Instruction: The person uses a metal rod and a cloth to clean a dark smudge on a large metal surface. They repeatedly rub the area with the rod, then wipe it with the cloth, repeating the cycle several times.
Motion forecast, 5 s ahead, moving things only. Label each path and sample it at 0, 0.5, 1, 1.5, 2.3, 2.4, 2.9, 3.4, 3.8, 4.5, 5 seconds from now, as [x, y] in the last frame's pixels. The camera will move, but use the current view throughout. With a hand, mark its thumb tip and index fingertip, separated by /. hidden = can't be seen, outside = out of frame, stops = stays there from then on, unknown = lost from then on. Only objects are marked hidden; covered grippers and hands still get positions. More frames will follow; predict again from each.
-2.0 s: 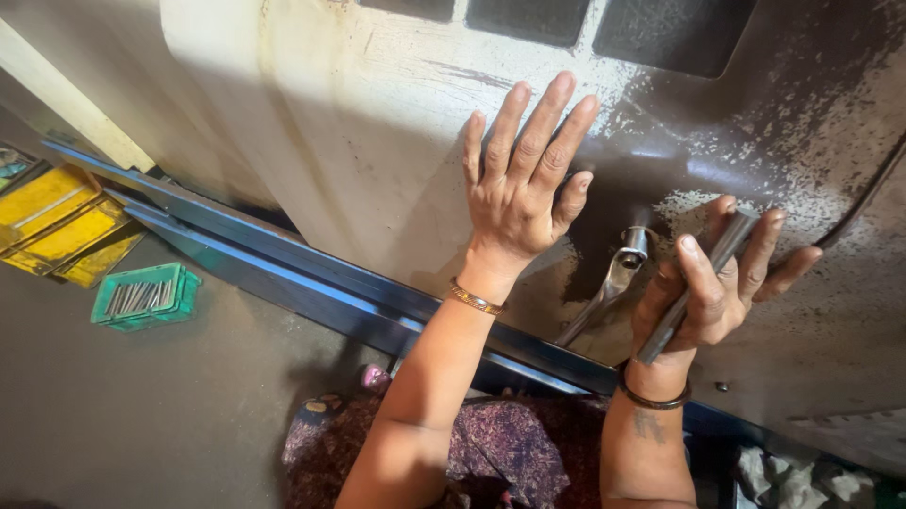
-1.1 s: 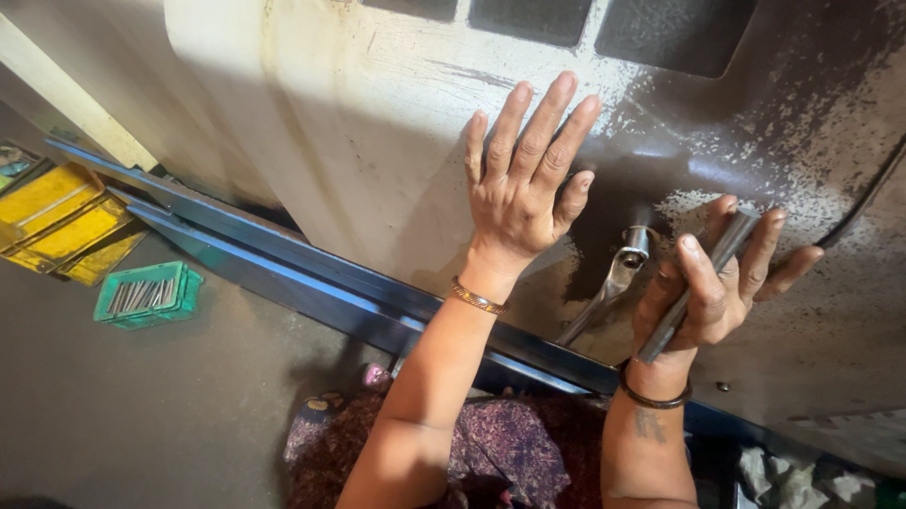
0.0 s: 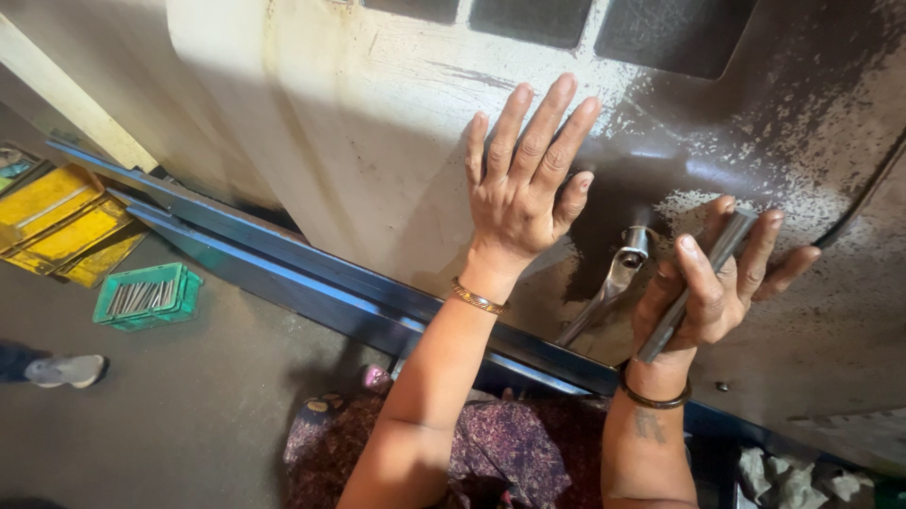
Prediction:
sliding machine door with handle: [415, 164] [415, 164] [415, 164] [415, 164] [443, 142] [438, 148] [437, 142] [396, 148] [288, 121] [195, 88] [147, 85]
grey metal rod: [695, 287] [700, 283] [691, 279] [671, 267] [703, 254] [704, 236] [751, 202] [745, 255] [731, 258] [728, 282] [547, 118]
left hand: [591, 169]/[594, 103] [596, 166]/[597, 101] [604, 180]/[602, 121] [652, 250]/[639, 173] [643, 276]/[647, 187] [659, 258]/[657, 184] [616, 250]/[681, 197] [558, 240]/[636, 208] [450, 208]/[497, 171] [324, 158]/[341, 114] [271, 160]/[266, 118]
right hand: [674, 256]/[670, 243] [682, 248]/[678, 241] [687, 229]/[680, 232] [661, 234]/[666, 224] [672, 219]/[694, 195] [676, 205]/[694, 179] [726, 169]/[752, 141] [740, 211]/[764, 174] [719, 221]/[740, 188] [712, 256]/[700, 175] [535, 73]/[520, 74]

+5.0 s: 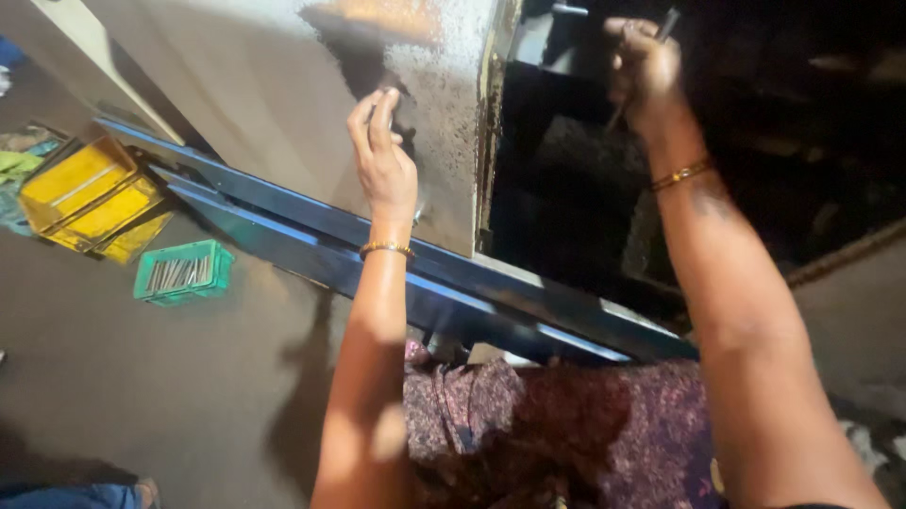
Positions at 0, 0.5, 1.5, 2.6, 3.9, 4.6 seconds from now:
sliding machine door with handle: [276, 78] [256, 70] [259, 79] [254, 86] [257, 84] [265, 89]
grey metal rod: [641, 71] [614, 21] [632, 11] hidden outside hidden
shiny machined metal rod: [571, 10] [571, 10] outside [566, 23] stops
left hand: [387, 136]/[392, 92] [362, 135]/[362, 91] [363, 136]/[361, 93] [366, 133]/[364, 84] stops
right hand: [629, 27]/[613, 30] outside/[583, 6] outside/[613, 9] [547, 16]/outside [544, 26]/outside [550, 26]/outside

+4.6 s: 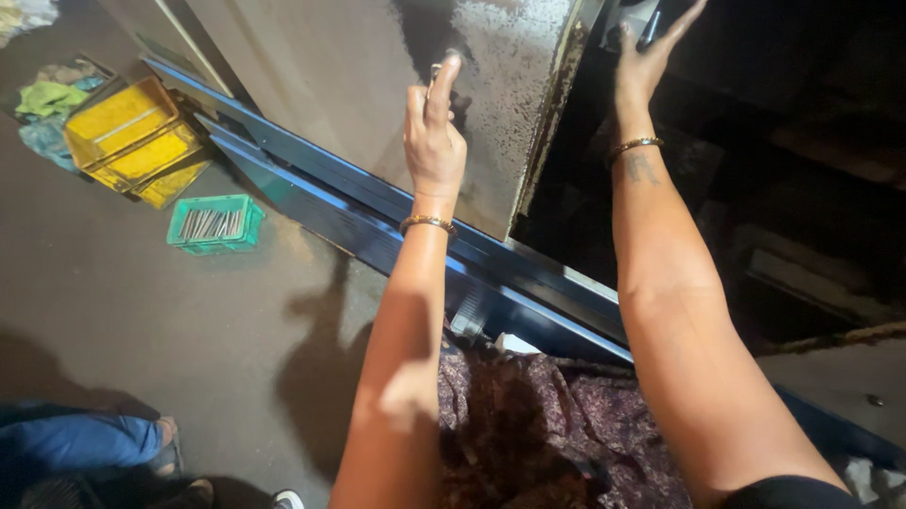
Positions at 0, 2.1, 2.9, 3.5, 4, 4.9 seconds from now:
sliding machine door with handle: [340, 57] [389, 45] [481, 97] [553, 126] [573, 142] [549, 197]
shiny machined metal rod: [650, 28] hidden outside outside outside [736, 416]
left hand: [440, 114]/[452, 65] [524, 141]/[529, 120] [648, 218]/[666, 198] [740, 275]/[766, 260] [754, 283]/[785, 253] [671, 407]/[687, 385]
right hand: [622, 26]/[711, 2] outside outside outside outside [741, 437]/[734, 409]

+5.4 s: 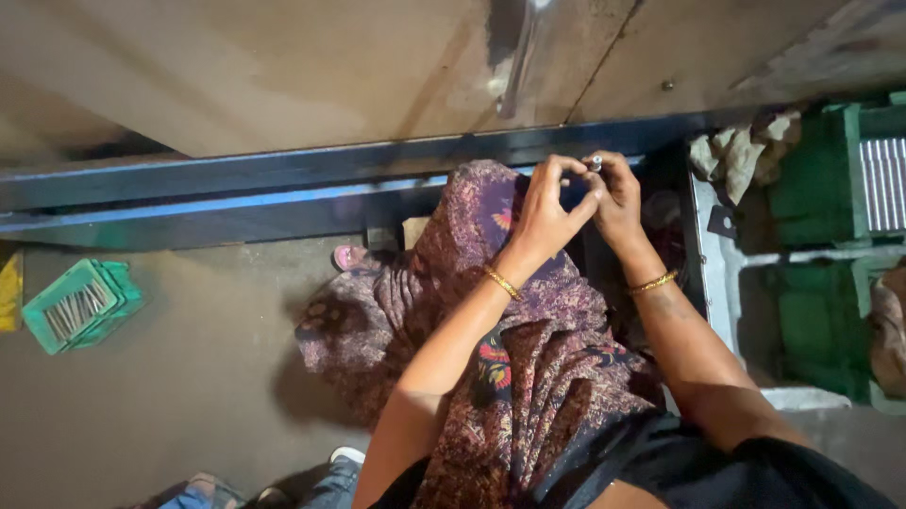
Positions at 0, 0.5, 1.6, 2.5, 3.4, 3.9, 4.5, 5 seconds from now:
shiny machined metal rod: [596, 167] [599, 188] [650, 172] [701, 188] [587, 186] [579, 188] [588, 197] [579, 179]
small dark metal gauge: [719, 221] [719, 221] [719, 221] [673, 198] [564, 182] [565, 186] [570, 186] [566, 177]
left hand: [598, 192]/[581, 165] [610, 192]/[589, 177] [627, 181]/[629, 175] [658, 186]/[662, 179] [563, 140]/[564, 170] [567, 142]/[566, 171] [573, 138]/[580, 168] [568, 136]/[566, 164]
right hand: [588, 172]/[589, 161] [588, 188]/[588, 181] [646, 187]/[647, 170] [676, 200]/[690, 203] [590, 192]/[587, 192] [582, 194]/[581, 192] [590, 197]/[585, 196] [587, 190]/[587, 173]

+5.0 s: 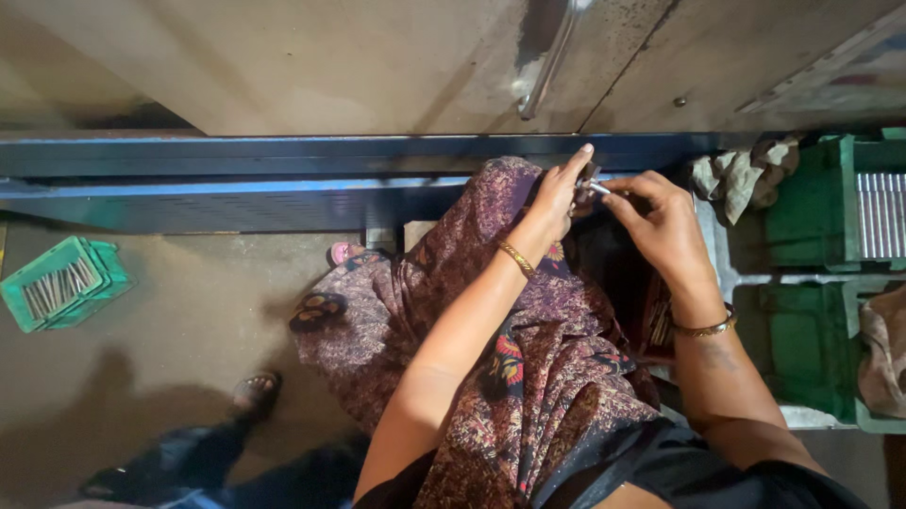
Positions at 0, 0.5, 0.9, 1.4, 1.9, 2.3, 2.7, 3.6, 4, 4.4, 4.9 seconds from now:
shiny machined metal rod: [600, 189] [598, 191] [596, 191] [600, 193] [675, 169] [766, 193] [772, 240] [855, 193] [862, 196] hidden hidden
small dark metal gauge: [585, 187] [586, 189] [585, 191] [588, 192] [638, 190] [721, 215] [736, 253] stops
cream cloth rag: [740, 178] [740, 178] [740, 178] [740, 178] [740, 178] [740, 178] [740, 178] [740, 178] [740, 178] [740, 178] [763, 181]
left hand: [588, 148]/[583, 175] [588, 150]/[584, 179] [588, 150]/[582, 180] [592, 151]/[583, 180] [624, 159]/[632, 167] [709, 204]/[711, 204] [725, 226]/[726, 213] [717, 219]/[724, 211] [721, 218]/[728, 212] [713, 213]/[721, 205] [686, 204]/[695, 196]
right hand: [608, 200]/[609, 184] [602, 199]/[607, 184] [599, 202]/[604, 187] [603, 202]/[605, 191] [654, 186]/[662, 177] [744, 212]/[755, 203] [754, 247]/[761, 246] [848, 197]/[847, 189] [851, 197]/[855, 188] outside [797, 185]/[813, 168]

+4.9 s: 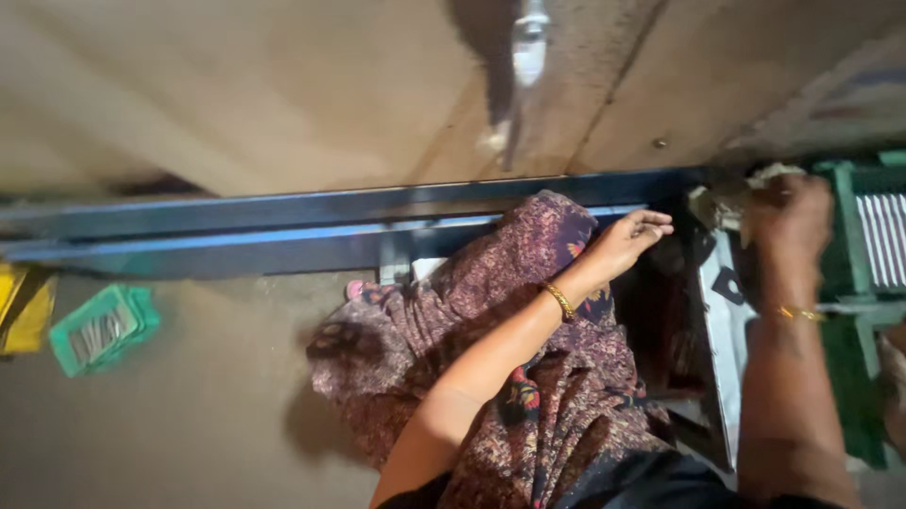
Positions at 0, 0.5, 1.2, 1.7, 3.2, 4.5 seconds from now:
cream cloth rag: [739, 201] [627, 194] [546, 220] [542, 217] [623, 207] [712, 178]
left hand: [659, 230]/[668, 221] [547, 190]/[574, 183] [533, 191]/[536, 175] [511, 196]/[533, 183] [626, 195]/[623, 180] [646, 202]/[661, 197]
right hand: [766, 204]/[779, 187] [742, 196]/[724, 168] [528, 194]/[525, 172] [577, 215]/[580, 179] [627, 213]/[630, 183] [664, 179]/[695, 173]

